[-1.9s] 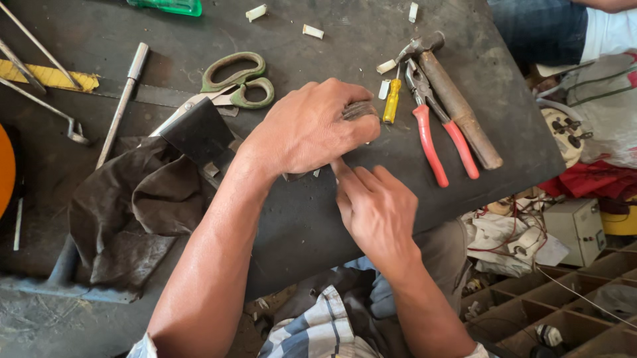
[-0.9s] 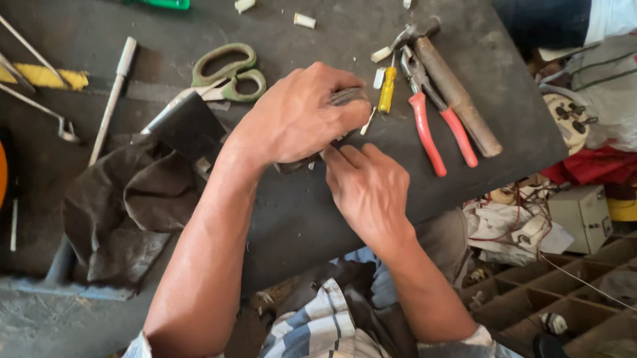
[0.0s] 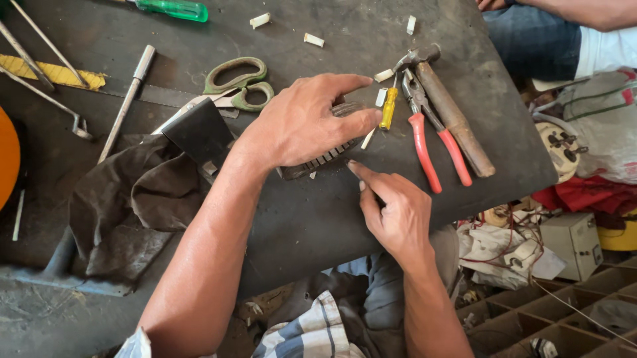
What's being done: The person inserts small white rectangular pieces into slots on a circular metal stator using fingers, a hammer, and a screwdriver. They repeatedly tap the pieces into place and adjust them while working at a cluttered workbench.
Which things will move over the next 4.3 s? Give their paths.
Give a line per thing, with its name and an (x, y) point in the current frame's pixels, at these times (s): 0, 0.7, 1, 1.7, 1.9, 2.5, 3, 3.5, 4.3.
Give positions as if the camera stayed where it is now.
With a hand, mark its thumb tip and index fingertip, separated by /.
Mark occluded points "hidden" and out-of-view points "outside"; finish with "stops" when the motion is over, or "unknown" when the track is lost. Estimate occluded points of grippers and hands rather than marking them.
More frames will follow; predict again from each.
circular slotted metal stator: (320, 142) (303, 127) (296, 126) (294, 138) (321, 154) (316, 153) (315, 158) (315, 161) (322, 162)
thin dark metal file: (352, 165) (337, 152) (334, 150) (343, 145) (352, 144) (380, 141) hidden hidden hidden
left hand: (373, 118)/(363, 80) (344, 109)/(349, 69) (320, 112)/(325, 75) (292, 135)/(304, 64) (321, 150)/(338, 75) (308, 150)/(352, 100) (325, 162)/(346, 104) (333, 158)/(354, 98) (338, 169)/(354, 106)
right hand: (365, 182)/(354, 161) (349, 165)/(339, 148) (345, 162)/(336, 146) (356, 161)/(347, 145) (373, 156)/(365, 137) (387, 156)/(382, 131) (352, 199)/(337, 178) (314, 201)/(305, 169) (314, 202)/(304, 181)

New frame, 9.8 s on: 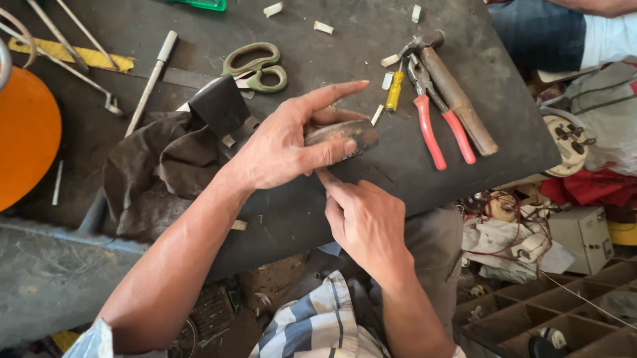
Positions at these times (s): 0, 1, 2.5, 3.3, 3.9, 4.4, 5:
circular slotted metal stator: (337, 142) (332, 141) (304, 129) (318, 136) (319, 136) (330, 135) (360, 118)
left hand: (352, 152)/(363, 82) (343, 146)/(358, 81) (322, 121)/(326, 63) (336, 142)/(342, 69) (326, 146)/(351, 85) (346, 144)/(370, 90) (388, 121)/(397, 70)
right hand: (328, 191)/(316, 166) (325, 188)/(311, 163) (389, 162)/(383, 139) (389, 161)/(383, 138) (340, 189)/(329, 161) (329, 180)/(320, 156) (354, 155)/(351, 143)

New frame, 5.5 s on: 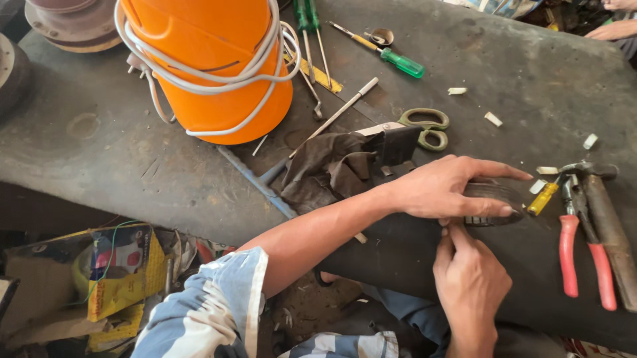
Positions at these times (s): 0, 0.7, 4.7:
circular slotted metal stator: (485, 202) (508, 210) hidden
left hand: (506, 219)/(528, 181) (547, 208)/(535, 193) unknown
right hand: (449, 236)/(450, 226) (490, 249)/(491, 237) (495, 227)/(498, 209)

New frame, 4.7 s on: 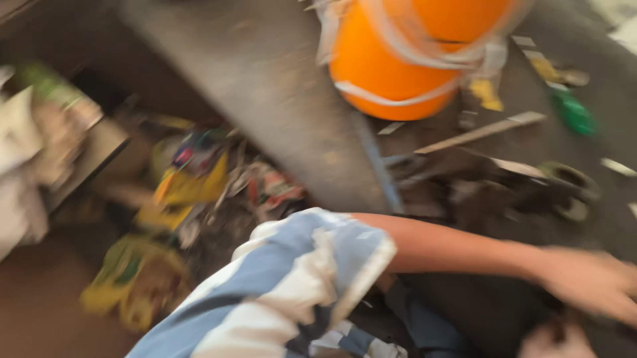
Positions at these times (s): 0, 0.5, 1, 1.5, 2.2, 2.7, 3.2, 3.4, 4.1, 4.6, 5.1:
circular slotted metal stator: hidden (583, 311) (567, 283) (561, 287) (508, 237) (498, 230) (489, 223) (485, 216) (497, 215) (540, 252) (560, 287)
thin dark metal file: hidden hidden hidden hidden hidden hidden hidden hidden hidden (494, 282) (523, 304)
right hand: (541, 312)/(555, 297) (504, 314)/(513, 300) (485, 300)/(499, 280) (479, 294)/(507, 269) (461, 270)/(499, 252) (455, 239)/(480, 226) (434, 229)/(468, 220) (435, 233)/(466, 221) (475, 280)/(499, 266) (474, 297)/(480, 280) (502, 325)/(519, 300)

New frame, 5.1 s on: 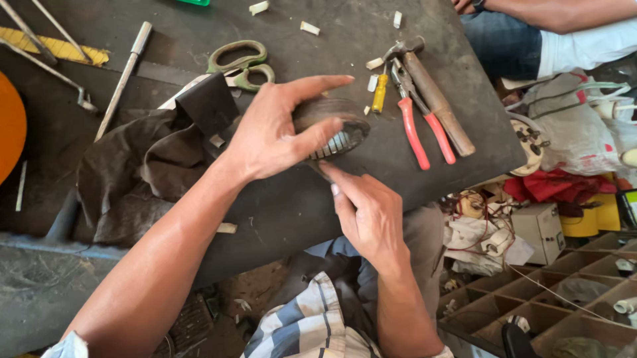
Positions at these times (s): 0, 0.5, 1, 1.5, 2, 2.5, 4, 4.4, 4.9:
circular slotted metal stator: (326, 130) (335, 135) (334, 139) (328, 135) (327, 138) (335, 152) (318, 155) (318, 157) (311, 158)
thin dark metal file: (320, 170) hidden hidden hidden (397, 141) (369, 120) stops
left hand: (332, 130)/(342, 82) (348, 141)/(356, 90) (349, 145)/(356, 87) (344, 142)/(349, 86) (347, 133)/(348, 86) (348, 135)/(357, 100) (343, 121)/(337, 95) (322, 98)/(336, 95) (285, 84)/(323, 86)
right hand: (337, 186)/(325, 163) (329, 179)/(321, 159) (321, 180)/(318, 174) (316, 172)/(317, 172) (404, 156)/(402, 132) (360, 179)/(361, 143) (305, 206)/(320, 173) (304, 206)/(318, 175) (343, 174)/(353, 149)

